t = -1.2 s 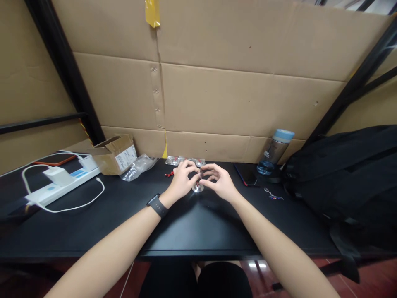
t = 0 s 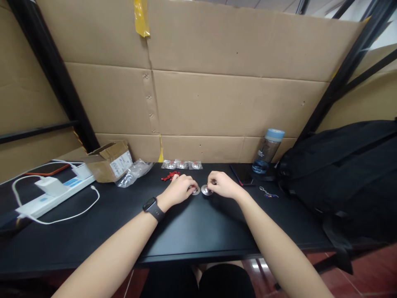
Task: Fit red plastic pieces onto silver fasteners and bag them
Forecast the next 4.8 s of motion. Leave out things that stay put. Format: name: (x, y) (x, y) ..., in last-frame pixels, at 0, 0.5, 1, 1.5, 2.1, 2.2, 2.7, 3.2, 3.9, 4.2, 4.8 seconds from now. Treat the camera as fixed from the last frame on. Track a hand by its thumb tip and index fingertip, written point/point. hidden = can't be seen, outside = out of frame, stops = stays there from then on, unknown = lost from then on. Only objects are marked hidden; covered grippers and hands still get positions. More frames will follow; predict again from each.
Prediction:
silver disc fastener with red piece: (205, 190) (207, 194) (204, 174) (201, 177) (198, 182) (198, 184) (199, 190) (203, 192) (210, 194) (213, 193) (216, 181)
silver disc fastener: (196, 191) (196, 185) (195, 173) (199, 177) (196, 182) (197, 184) (198, 192) (202, 194) (210, 196) (213, 194) (215, 182)
small clear plastic bag: (126, 178) (126, 178) (126, 178) (126, 178) (126, 178) (126, 178) (126, 178) (129, 178) (197, 182) (200, 181) (200, 180)
left hand: (196, 187)/(199, 189) (195, 182)/(195, 185) (193, 172)/(193, 176) (196, 177)/(197, 179) (194, 182)/(194, 183) (194, 184)/(195, 185) (184, 178)/(184, 179) (139, 180)/(132, 169) (182, 179)/(187, 182) (188, 185)/(196, 183) (205, 194)/(206, 185)
right hand: (210, 185)/(211, 188) (212, 191)/(208, 193) (206, 174)/(206, 175) (201, 177)/(202, 178) (199, 184)/(200, 176) (198, 189)/(198, 180) (201, 196)/(196, 188) (204, 195)/(194, 191) (217, 201)/(205, 194) (219, 200)/(208, 192) (220, 188)/(210, 179)

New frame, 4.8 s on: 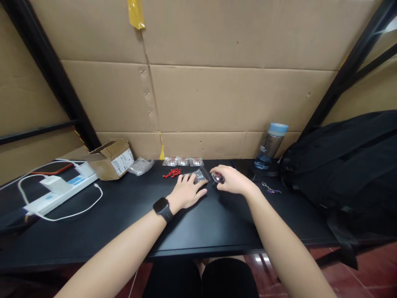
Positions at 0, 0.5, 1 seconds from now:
left hand: (206, 190)/(207, 181) (206, 191)/(208, 184) (203, 200)/(209, 194)
right hand: (221, 185)/(211, 176) (217, 186)/(208, 180) (212, 191)/(207, 183)

